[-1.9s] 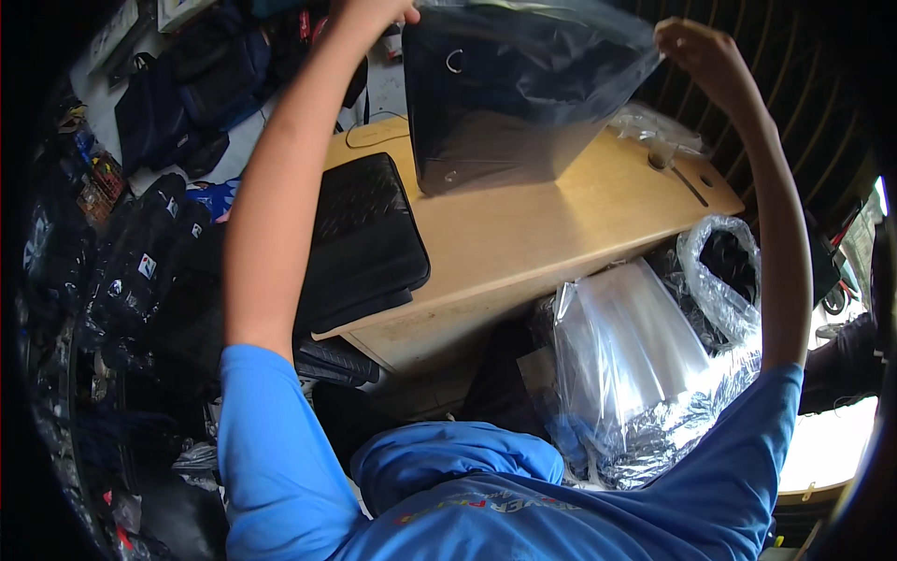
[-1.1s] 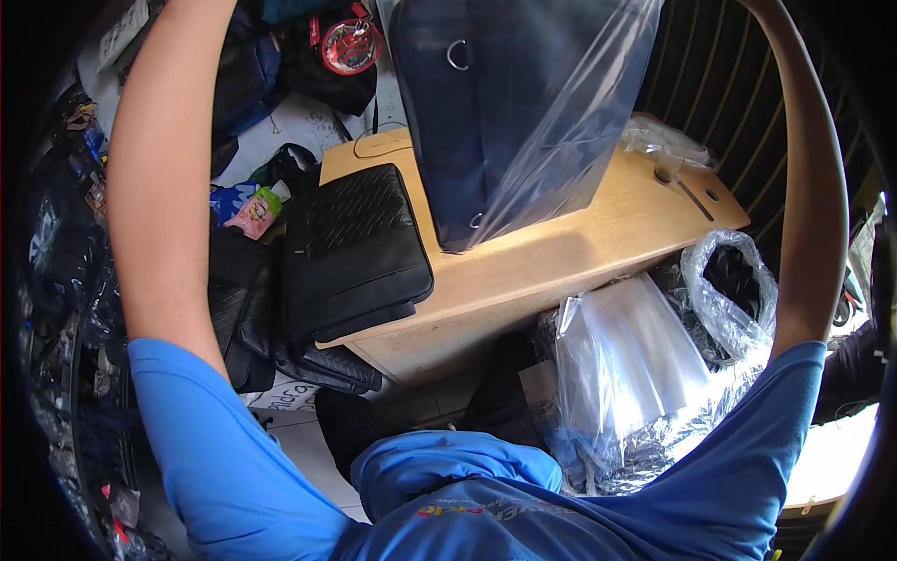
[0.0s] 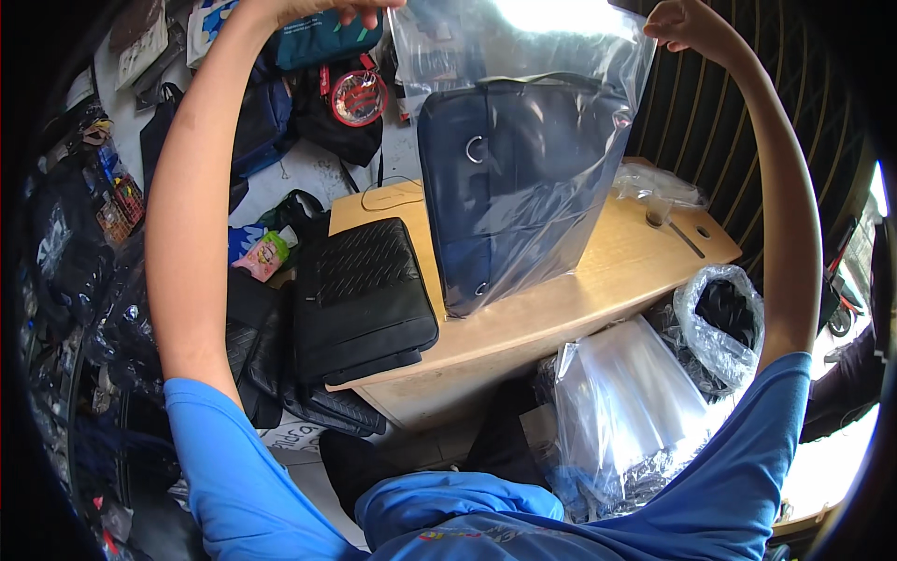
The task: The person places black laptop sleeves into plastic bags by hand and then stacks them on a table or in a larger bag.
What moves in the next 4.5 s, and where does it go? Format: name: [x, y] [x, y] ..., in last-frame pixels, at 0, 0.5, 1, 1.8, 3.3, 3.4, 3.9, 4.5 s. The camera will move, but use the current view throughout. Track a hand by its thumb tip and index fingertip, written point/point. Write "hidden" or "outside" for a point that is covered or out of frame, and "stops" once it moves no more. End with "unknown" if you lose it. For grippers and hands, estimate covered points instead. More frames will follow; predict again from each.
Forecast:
black laptop sleeve in clear plastic bag: [519, 175] [519, 177] [517, 178] [528, 184] outside outside outside [240, 489]
left hand: outside/[390, 3] [385, 2]/outside outside [439, 92]/[444, 83] outside outside outside [227, 517]/[218, 515]
right hand: [650, 33]/[643, 26] [661, 34]/[650, 24] [666, 27]/[651, 30] [654, 105]/[628, 93] [204, 408]/[192, 385] [255, 429]/[244, 411] [341, 420]/[340, 412] [349, 416]/[346, 412]

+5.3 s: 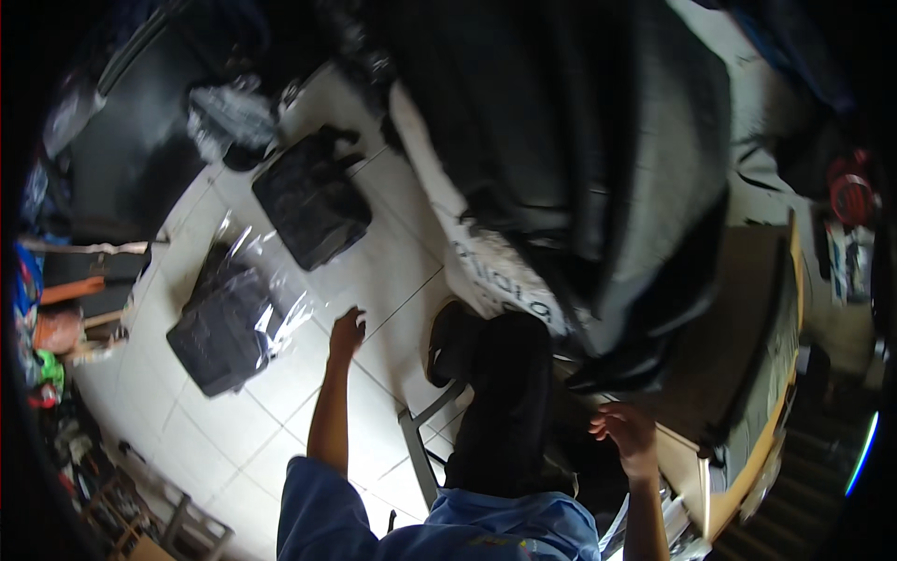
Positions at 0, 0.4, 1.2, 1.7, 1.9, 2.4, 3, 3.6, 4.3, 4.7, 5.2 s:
black laptop sleeve with chevron panel: [761, 386] [761, 386] [744, 378] [742, 395] [739, 393] [732, 399] [735, 412] [731, 404] stops
black shoulder strap: hidden hidden hidden hidden hidden hidden hidden [678, 558] outside outside outside
left hand: [362, 317]/[363, 306] [488, 351]/[514, 339] [684, 426]/[708, 397] [690, 501]/[699, 497] [691, 492]/[698, 494] [724, 432]/[728, 436] [709, 462]/[731, 454] [721, 452]/[729, 449] stops
right hand: [608, 417]/[603, 405] [622, 484]/[624, 468] [705, 471]/[730, 460] [691, 499]/[714, 488] [693, 499]/[708, 493] [704, 510]/[713, 509] [710, 515]/[722, 511] outside outside outside unknown

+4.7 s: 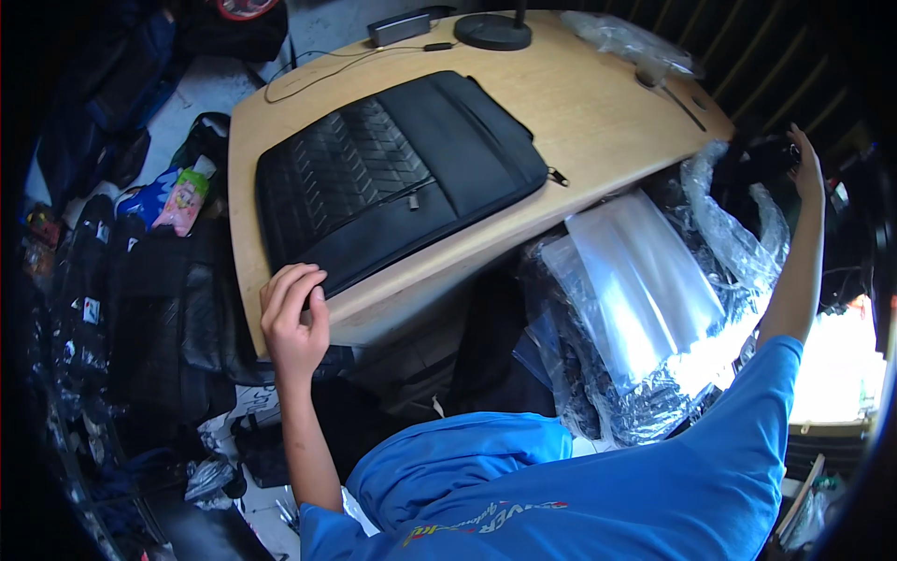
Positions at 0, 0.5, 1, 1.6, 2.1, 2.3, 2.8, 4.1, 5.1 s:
black shoulder strap: [768, 157] [807, 151] [824, 142] [232, 260] [204, 259] [258, 268] [311, 233] [322, 139] [290, 227]

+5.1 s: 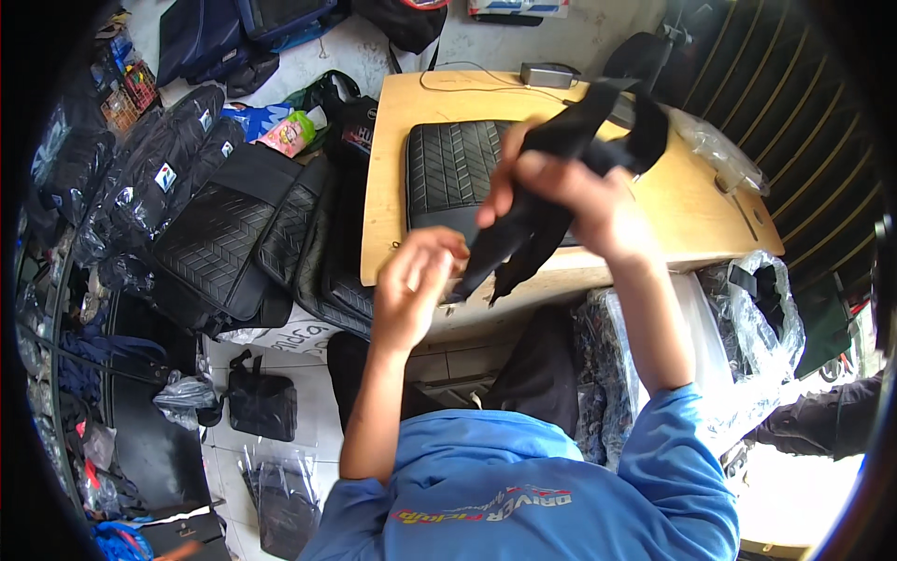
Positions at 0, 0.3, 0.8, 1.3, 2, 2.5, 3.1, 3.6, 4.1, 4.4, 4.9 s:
black shoulder strap: [561, 161] [558, 197] [516, 210] [511, 228] [466, 213] [422, 192] [389, 200] [402, 250] [550, 301] [579, 286] [530, 259]
left hand: [452, 249]/[462, 232] [530, 185]/[524, 188] [506, 117]/[511, 84] [474, 146]/[478, 116] [439, 138]/[481, 111] [343, 70]/[386, 55] [289, 112]/[286, 120] [250, 195]/[281, 160] [562, 352]/[533, 234] [557, 301]/[576, 233] [529, 258]/[549, 213]
right hand: [528, 158]/[511, 164] [478, 255]/[485, 258] [482, 276]/[465, 270] [482, 281]/[459, 259] [462, 271]/[441, 249] [476, 280]/[449, 254] [484, 278]/[458, 252] [502, 285]/[471, 270] [558, 318]/[535, 268] [590, 300]/[580, 245] [518, 302]/[509, 261]

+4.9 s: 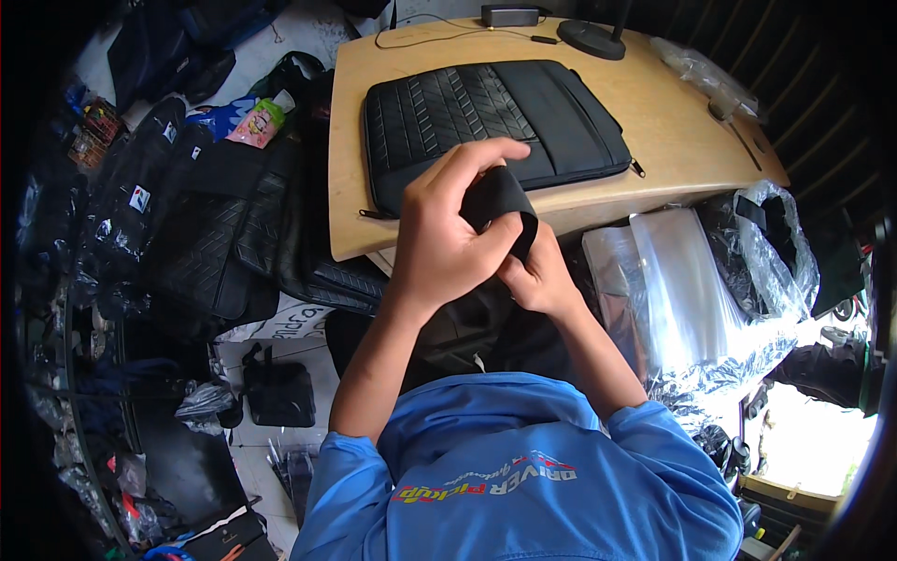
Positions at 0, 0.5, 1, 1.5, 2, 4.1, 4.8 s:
black laptop sleeve with chevron panel: [493, 123] [493, 123] [493, 123] [493, 123] [493, 123] [513, 121] [494, 145]
black shoulder strap: [502, 208] [481, 211] [445, 265] [525, 324] [615, 278] hidden hidden
left hand: [497, 208]/[512, 153] [475, 191]/[500, 146] [403, 228]/[420, 219] [488, 281]/[484, 281] [468, 190]/[470, 179] [521, 162]/[522, 158] [389, 231]/[384, 208]
right hand: [498, 257]/[481, 213] [445, 289]/[434, 254] [477, 309]/[458, 259] [568, 350]/[530, 351] [625, 296]/[584, 281] [498, 108]/[489, 90] [639, 172]/[637, 157]

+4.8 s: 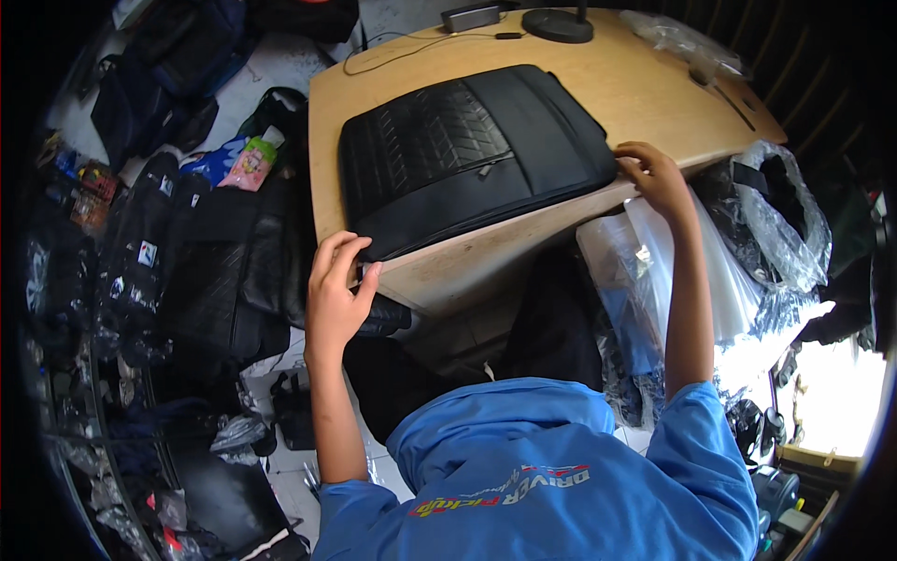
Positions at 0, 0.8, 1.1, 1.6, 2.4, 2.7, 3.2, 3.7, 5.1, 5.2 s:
black laptop sleeve with chevron panel: [474, 154] [467, 157] [468, 156] [470, 157] [469, 150] [472, 150] [457, 153] [451, 147] stops
clear plastic bag: hidden hidden hidden hidden hidden hidden hidden hidden [585, 281] [549, 268]
left hand: [375, 261]/[367, 239] [344, 245]/[349, 223] [352, 245]/[359, 221] [360, 254]/[368, 231] [365, 244]/[364, 224] [492, 208]/[490, 177] [458, 198]/[467, 175] unknown
right hand: [622, 157]/[618, 142] [375, 269]/[395, 272] [372, 266]/[387, 274] [407, 272]/[415, 269] [527, 210]/[536, 209] [537, 208]/[544, 205] [602, 170]/[606, 163] [590, 392]/[593, 393] [614, 252]/[606, 241] [592, 251]/[602, 221]

